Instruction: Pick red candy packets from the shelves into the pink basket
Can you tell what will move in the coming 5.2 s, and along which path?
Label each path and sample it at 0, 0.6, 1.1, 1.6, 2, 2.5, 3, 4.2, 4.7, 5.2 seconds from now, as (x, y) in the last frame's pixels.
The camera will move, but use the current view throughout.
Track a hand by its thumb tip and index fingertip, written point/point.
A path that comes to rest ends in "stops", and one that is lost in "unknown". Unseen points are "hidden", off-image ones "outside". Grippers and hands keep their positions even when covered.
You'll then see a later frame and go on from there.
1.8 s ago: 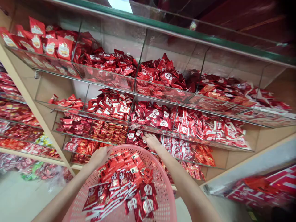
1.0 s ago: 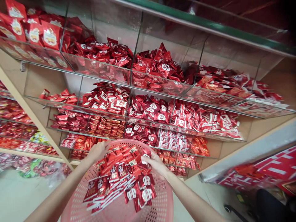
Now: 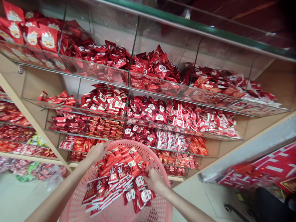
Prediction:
dark red candy packet with white label: hidden hidden (136, 129) (132, 150) (121, 147) (116, 147) (116, 148) (138, 150) (147, 180) hidden
left hand: (108, 146)/(110, 142) (108, 146)/(111, 142) (108, 146)/(110, 142) (108, 148)/(109, 141) (113, 149)/(113, 155) (111, 151)/(112, 154) (111, 152)/(111, 155) (113, 150)/(113, 152) stops
right hand: (145, 177)/(145, 174) (138, 136)/(134, 136) (142, 137)/(136, 133) (137, 155)/(137, 141) (122, 153)/(124, 141) (123, 150)/(124, 149) (123, 150)/(125, 152) (140, 150)/(141, 148) (149, 188)/(144, 182) (149, 167)/(148, 166)

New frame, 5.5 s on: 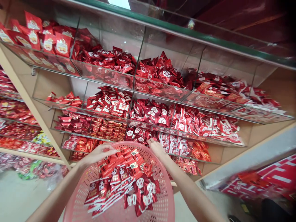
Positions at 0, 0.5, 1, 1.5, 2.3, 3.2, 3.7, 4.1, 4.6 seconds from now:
red candy packet with round white label: hidden (148, 136) (138, 141) (119, 156) (123, 154) (132, 162) (147, 176) stops
right hand: (152, 145)/(148, 143) (150, 142)/(148, 143) (145, 141)/(143, 143) (126, 154)/(126, 158) (130, 152)/(132, 154) (142, 157)/(144, 161) (151, 170)/(151, 167) (152, 172)/(150, 170) (154, 164)/(153, 166)

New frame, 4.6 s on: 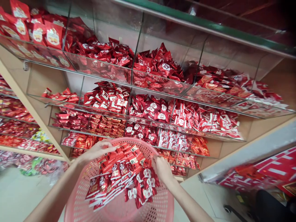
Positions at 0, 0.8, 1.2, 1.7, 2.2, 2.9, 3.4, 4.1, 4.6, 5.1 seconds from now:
pink plastic basket: (119, 185) (118, 186) (117, 181) (117, 180) (112, 184) (96, 189) (98, 188) (98, 187) (98, 190) (98, 191)
dark red candy packet with white label: hidden hidden hidden hidden hidden hidden (151, 134) (147, 143) (145, 160) (143, 168)
left hand: (116, 148)/(114, 153) (113, 149)/(111, 153) (112, 152)/(110, 155) (113, 143)/(112, 146) (119, 141)/(114, 146) (110, 141)/(102, 147) (112, 141)/(109, 144) (115, 138)/(109, 144) (115, 139)/(110, 142) (117, 138)/(111, 142)
right hand: (153, 160)/(152, 161) (156, 157)/(155, 156) (156, 158)/(155, 157) (156, 157)/(154, 156) (147, 155)/(146, 152) (147, 141)/(148, 140) (155, 133)/(152, 132) (151, 145)/(151, 144) (145, 164)/(148, 152) (144, 168)/(146, 165)

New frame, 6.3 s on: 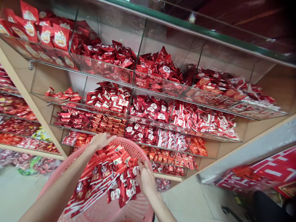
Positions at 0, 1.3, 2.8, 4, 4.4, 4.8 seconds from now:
pink plastic basket: (98, 184) (94, 183) (96, 189) (95, 180) (93, 182) (92, 183)
dark red candy packet with white label: hidden (136, 128) (117, 188) hidden hidden hidden
left hand: (116, 136)/(110, 140) (109, 138)/(104, 142) (113, 138)/(108, 141) (112, 137)/(105, 142) (108, 137)/(104, 141) (109, 136)/(102, 142)
right hand: (139, 170)/(137, 161) (136, 129)/(138, 126) (118, 185)/(119, 181) (132, 129)/(135, 126) (129, 128)/(131, 127) (131, 127)/(134, 126)

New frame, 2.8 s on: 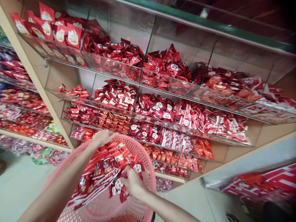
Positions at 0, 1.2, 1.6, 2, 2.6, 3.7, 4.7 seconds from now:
pink plastic basket: (100, 181) (100, 173) (98, 175) (97, 175) (99, 178) (98, 181) (99, 181)
red candy packet with round white label: hidden hidden hidden (136, 128) (146, 142) (140, 166) (139, 166)
right hand: (121, 179)/(122, 176) (136, 127)/(140, 124) (133, 125)/(136, 125) (135, 125)/(139, 124) (148, 141)/(149, 142) (144, 159)/(143, 155) (143, 162)/(141, 158)

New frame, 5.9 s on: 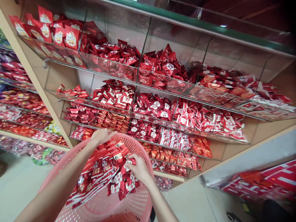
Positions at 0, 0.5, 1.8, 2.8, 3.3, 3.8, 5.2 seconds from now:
dark red candy packet with white label: hidden hidden (153, 130) (151, 135) (138, 173) (136, 176) (134, 176)
right hand: (127, 163)/(127, 159) (126, 167)/(126, 157) (155, 134)/(154, 130) (151, 135)/(152, 134) (140, 174)/(139, 168) (141, 175)/(141, 174) (137, 179)/(135, 175)

